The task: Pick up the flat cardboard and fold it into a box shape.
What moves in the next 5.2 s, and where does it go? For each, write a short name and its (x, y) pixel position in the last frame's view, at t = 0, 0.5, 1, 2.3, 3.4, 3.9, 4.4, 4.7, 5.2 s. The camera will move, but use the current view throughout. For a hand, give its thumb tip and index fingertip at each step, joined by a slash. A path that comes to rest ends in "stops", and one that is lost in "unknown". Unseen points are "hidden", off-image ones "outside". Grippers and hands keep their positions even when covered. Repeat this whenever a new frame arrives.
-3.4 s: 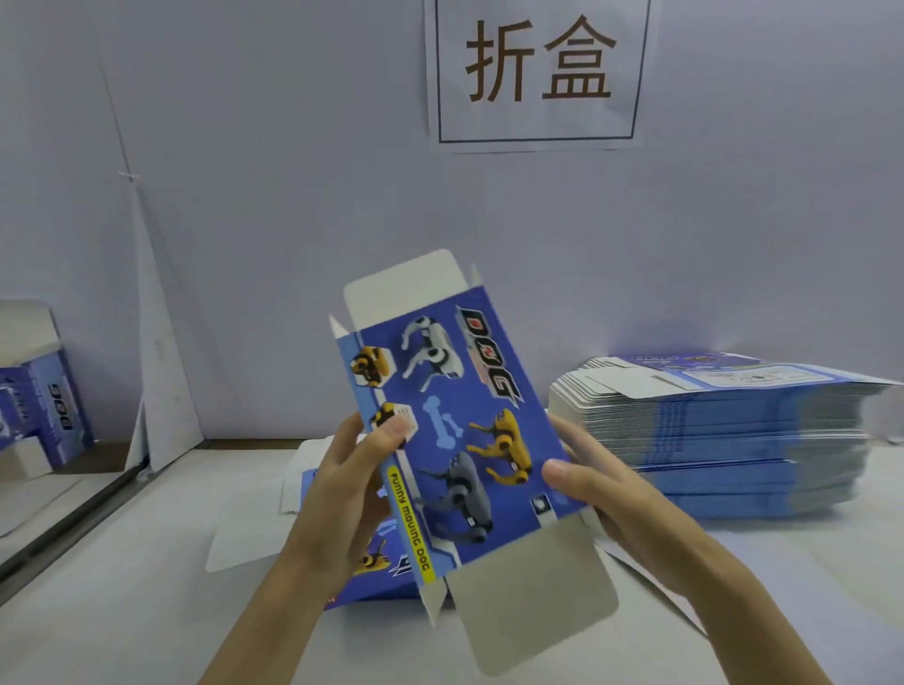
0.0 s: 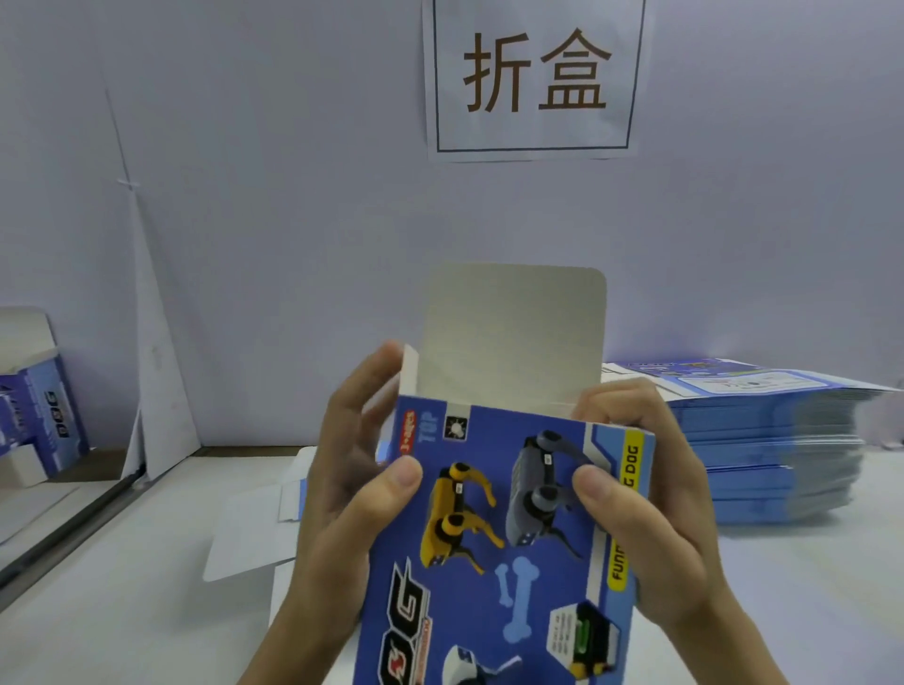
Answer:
blue robot dog toy box: (501, 558) (513, 561) (487, 574) (494, 577) (485, 444) (481, 445) (479, 454) (456, 469) (444, 486)
left hand: (430, 472)/(408, 355) (455, 490)/(419, 346) (411, 474)/(393, 503) (400, 483)/(372, 524) (435, 315)/(424, 372) (548, 549)/(445, 321) (537, 556)/(459, 350) (544, 577)/(501, 367) (529, 597)/(499, 433)
right hand: (579, 470)/(581, 444) (596, 481)/(580, 433) (539, 481)/(542, 404) (557, 503)/(583, 489) (650, 396)/(623, 349) (631, 398)/(606, 380) (675, 382)/(697, 321) (663, 391)/(619, 329) (588, 408)/(535, 387)

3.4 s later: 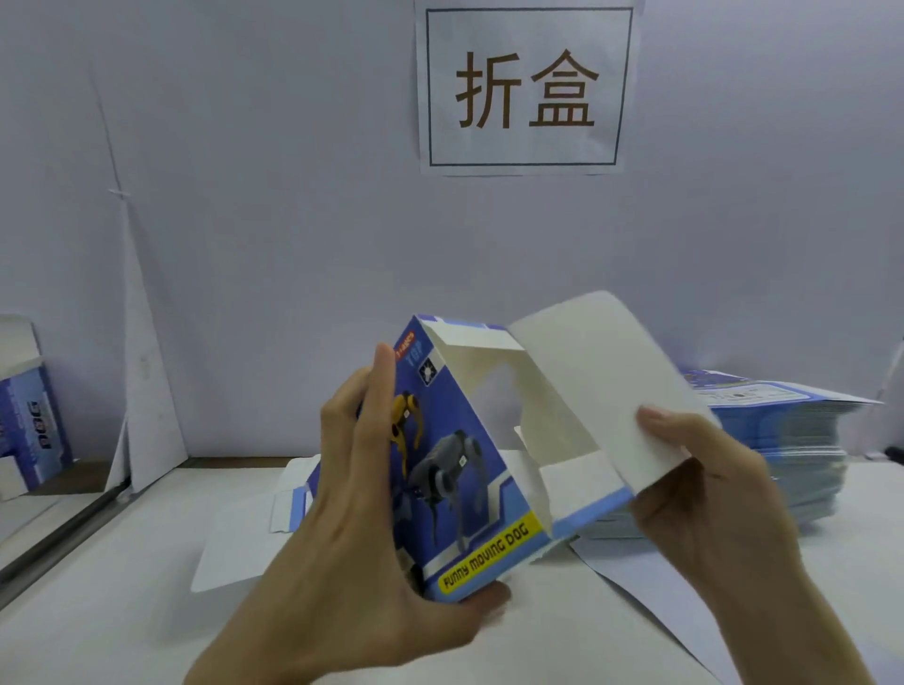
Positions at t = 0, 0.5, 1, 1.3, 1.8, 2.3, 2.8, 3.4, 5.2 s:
blue robot dog toy box: (473, 459) (469, 460) (467, 469) (445, 485) (433, 502) (450, 502) (427, 506) (427, 518) (425, 509)
left hand: (425, 333)/(413, 387) (535, 565)/(434, 338) (525, 573)/(448, 366) (531, 593)/(489, 383) (516, 613)/(487, 448) (513, 639)/(492, 441) (518, 604)/(502, 462) (520, 617)/(505, 476) (519, 577)/(481, 415)
right hand: (635, 412)/(609, 365) (617, 413)/(594, 395) (659, 398)/(679, 340) (646, 409)/(605, 347) (576, 423)/(523, 402) (584, 454)/(548, 451) (612, 424)/(586, 414) (546, 437)/(520, 439) (491, 531)/(464, 429)

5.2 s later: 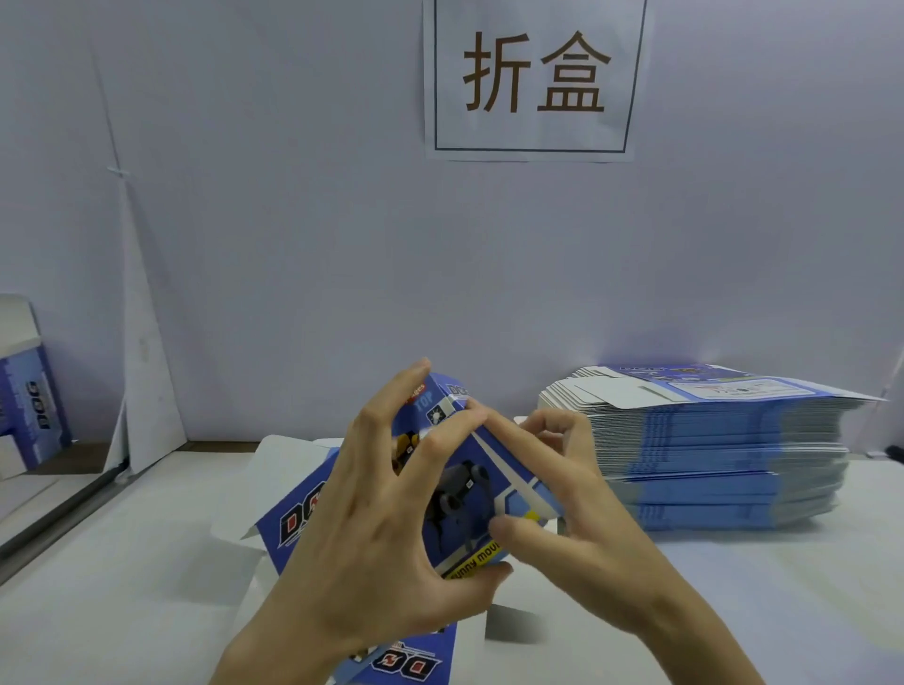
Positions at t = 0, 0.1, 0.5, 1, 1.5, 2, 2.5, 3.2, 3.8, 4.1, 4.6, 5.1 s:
blue robot dog toy box: (424, 494) (430, 489) (497, 554) (481, 556) (485, 562) (425, 494) (451, 468) (485, 458) (441, 460) (418, 527) (447, 520) (442, 497)
left hand: (517, 565)/(482, 400) (535, 550)/(478, 378) (462, 489)/(437, 358) (434, 487)/(431, 387) (422, 495)/(420, 417) (338, 407)/(309, 382) (420, 430)/(405, 405) (453, 450)/(412, 376) (458, 448)/(455, 399) (377, 410)/(405, 416) (404, 462)/(400, 399) (363, 412)/(366, 412)
right hand: (490, 518)/(465, 414) (500, 492)/(497, 394) (613, 416)/(590, 388) (576, 431)/(559, 425) (573, 440)/(551, 435) (507, 489)/(483, 393) (572, 443)/(560, 436) (550, 415)/(526, 412) (494, 463)/(490, 507) (455, 483)/(479, 519) (536, 427)/(565, 436) (531, 426)/(515, 450)

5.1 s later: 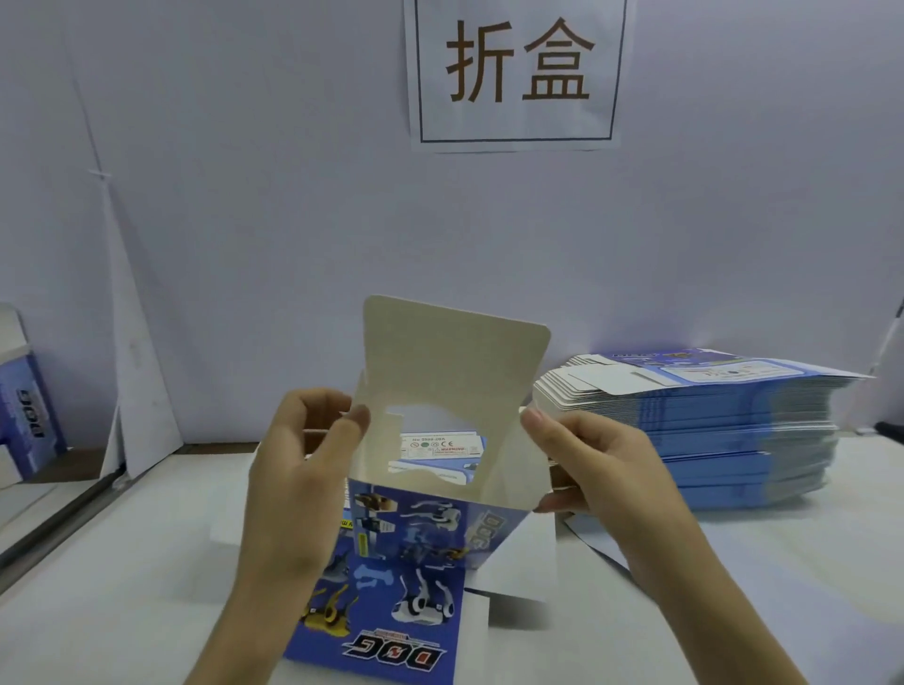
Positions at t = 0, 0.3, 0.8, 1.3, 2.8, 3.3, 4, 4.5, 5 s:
blue robot dog toy box: (438, 487) (428, 487) (425, 481) (459, 480) (472, 468) (511, 493) (499, 449) (481, 455) (482, 466)
left hand: (356, 407)/(359, 406) (342, 398)/(348, 404) (352, 380)/(350, 406) (355, 423)/(377, 419) (502, 565)/(413, 376) (453, 410)/(468, 398) (518, 578)/(423, 381) (481, 575)/(388, 374) (504, 570)/(418, 385)
right hand: (523, 415)/(509, 439) (520, 441)/(499, 446) (516, 432)/(477, 451) (555, 419)/(520, 439) (568, 381)/(585, 349) (551, 421)/(525, 436) (591, 395)/(553, 381) (594, 394)/(588, 366) (602, 396)/(593, 363)

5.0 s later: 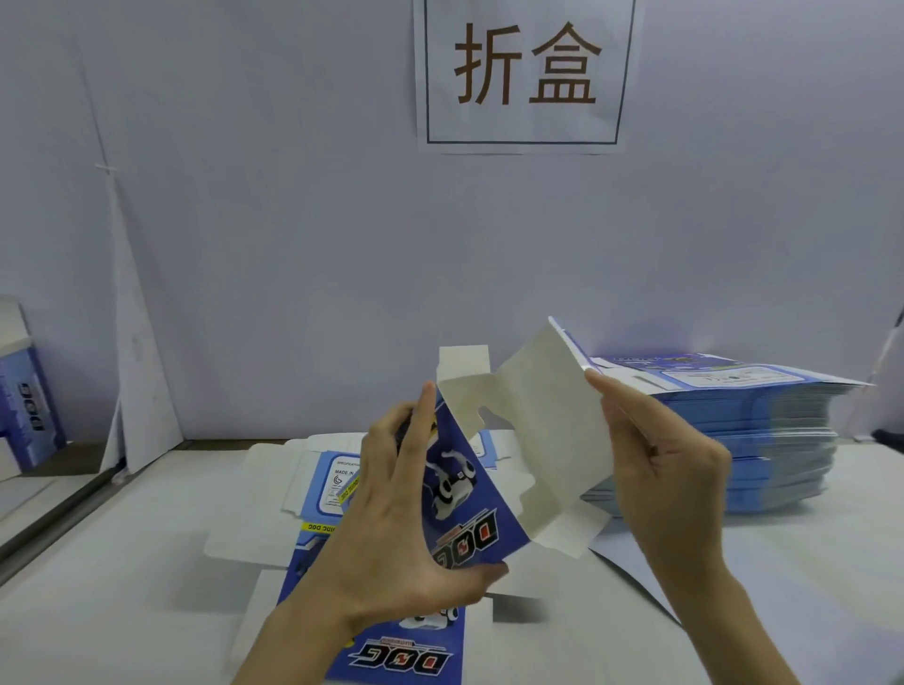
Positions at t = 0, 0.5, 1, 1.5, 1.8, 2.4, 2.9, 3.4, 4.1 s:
blue robot dog toy box: (487, 466) (497, 472) (479, 459) (449, 455) (483, 427) (459, 419) (446, 424) (473, 468) (244, 338)
left hand: (508, 570)/(425, 384) (512, 584)/(434, 393) (504, 557)/(411, 367) (466, 462)/(343, 352) (469, 454)/(441, 400) (417, 427)/(403, 386) (397, 439)/(409, 409) (445, 477)/(434, 456) (204, 392)/(209, 389)
right hand: (607, 399)/(598, 366) (609, 399)/(597, 381) (645, 365)/(620, 343) (484, 494)/(503, 401) (533, 432)/(516, 397) (520, 466)/(520, 385) (509, 432)/(536, 363) (517, 440)/(522, 392) (445, 541)/(463, 444)

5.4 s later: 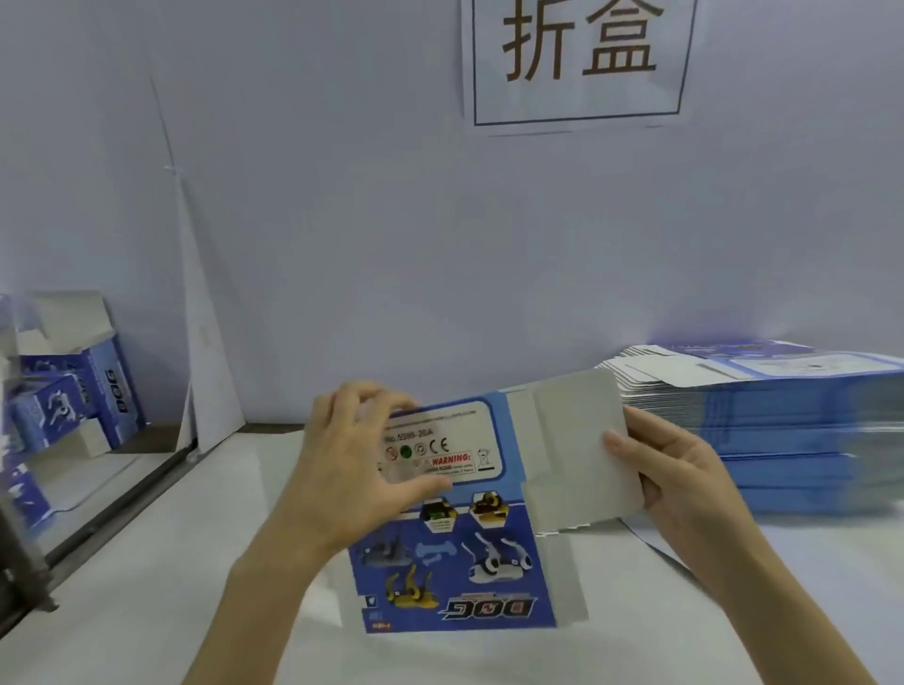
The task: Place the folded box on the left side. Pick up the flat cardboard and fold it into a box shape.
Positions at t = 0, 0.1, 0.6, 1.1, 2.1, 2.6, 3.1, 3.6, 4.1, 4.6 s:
blue robot dog toy box: (445, 516) (437, 514) (471, 420) (505, 386) (512, 439) (520, 437) (501, 428) (444, 416) (626, 358) (546, 515)
left hand: (451, 479)/(420, 401) (445, 463)/(410, 433) (403, 394)/(372, 372) (507, 499)/(398, 362) (462, 435)/(460, 428) (469, 438)/(459, 425) (450, 424)/(464, 440) (480, 437)/(500, 427) (454, 425)/(481, 471) (502, 502)/(503, 422)
right hand: (609, 442)/(588, 407) (601, 435)/(586, 405) (562, 444)/(533, 431) (584, 426)/(571, 379) (586, 425)/(574, 409) (606, 419)/(591, 403) (584, 423)/(574, 397) (484, 553)/(482, 445) (683, 406)/(691, 360) (615, 439)/(586, 355)

